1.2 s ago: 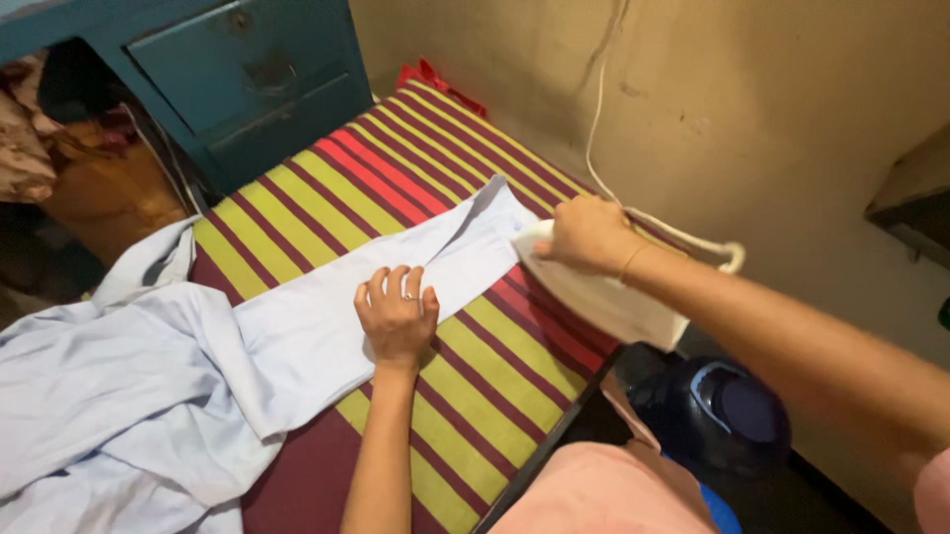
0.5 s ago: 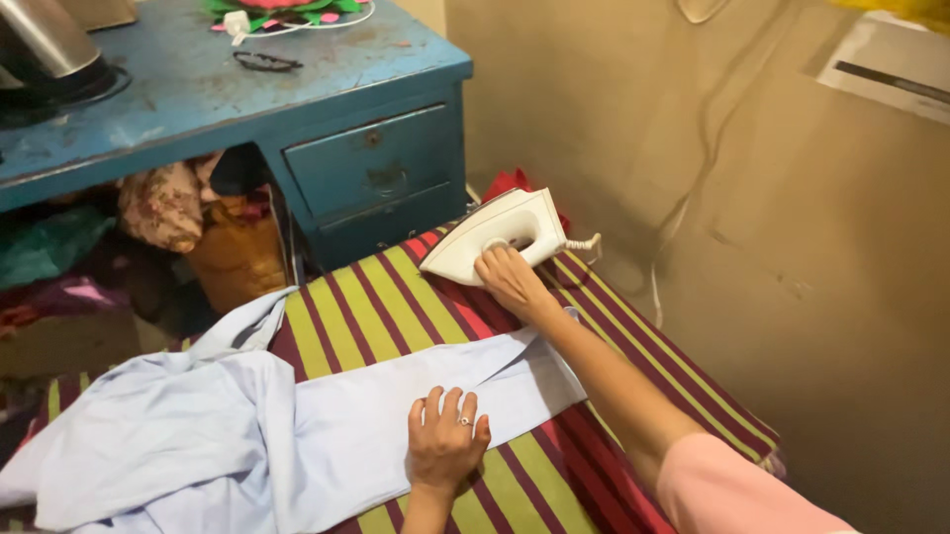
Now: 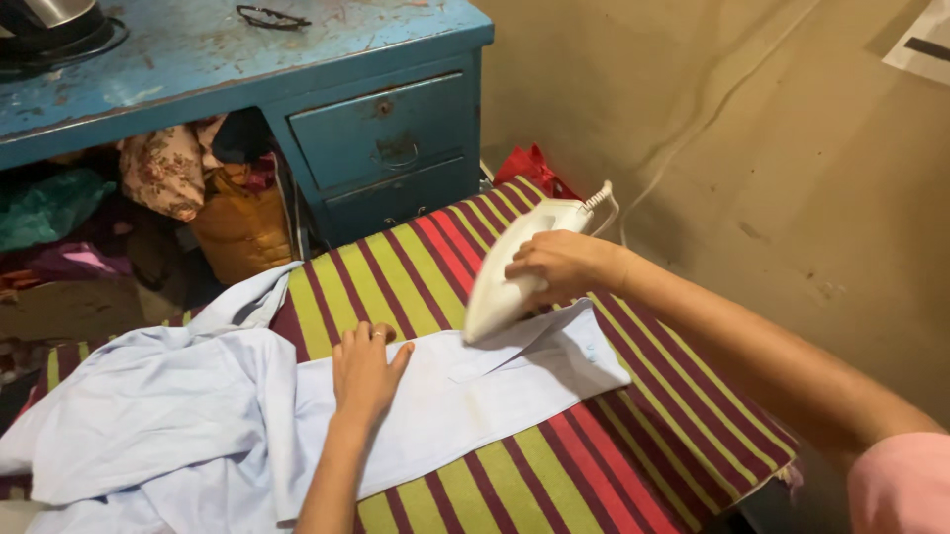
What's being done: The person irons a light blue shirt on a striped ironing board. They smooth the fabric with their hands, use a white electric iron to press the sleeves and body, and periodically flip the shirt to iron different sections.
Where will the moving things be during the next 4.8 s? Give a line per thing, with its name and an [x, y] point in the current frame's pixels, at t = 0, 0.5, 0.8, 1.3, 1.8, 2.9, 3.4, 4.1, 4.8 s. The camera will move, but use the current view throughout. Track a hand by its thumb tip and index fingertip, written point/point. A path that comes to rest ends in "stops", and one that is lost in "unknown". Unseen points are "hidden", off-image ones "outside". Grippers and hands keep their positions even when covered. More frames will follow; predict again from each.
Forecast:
white electric iron: [522, 267] [552, 290] [517, 294] [496, 246] [507, 261] stops
light blue shirt: [267, 415] [263, 409] [265, 411] [261, 418] [276, 407] [266, 398] [243, 399] [276, 353] [318, 370]
left hand: [409, 347]/[390, 338] [388, 339]/[382, 349] [367, 325]/[379, 345] [366, 331]/[376, 342] [367, 435]/[356, 427] [324, 388]/[350, 362] [249, 427]/[270, 380] [321, 288]/[299, 297] [258, 492]/[289, 479]
right hand: [533, 305]/[508, 277] [527, 314]/[528, 285] [485, 326]/[493, 289] [488, 296]/[489, 270] [422, 468]/[422, 449] [476, 345]/[458, 361] [542, 310]/[524, 303] [589, 306]/[610, 309] [369, 429]/[368, 396]

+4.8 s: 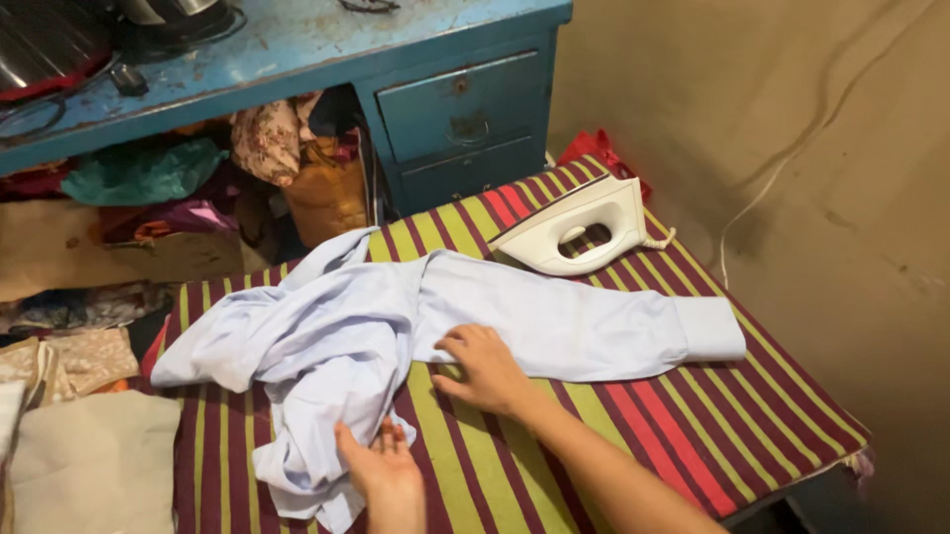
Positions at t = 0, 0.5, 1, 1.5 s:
light blue shirt: [393, 323] [390, 312] [402, 304] [399, 302]
left hand: [338, 427]/[362, 421] [342, 265]/[339, 254] [346, 348]/[338, 353] [345, 310]/[365, 302]
right hand: [439, 376]/[440, 347] [432, 370]/[429, 348] [443, 368]/[440, 360] [500, 384]/[504, 352]

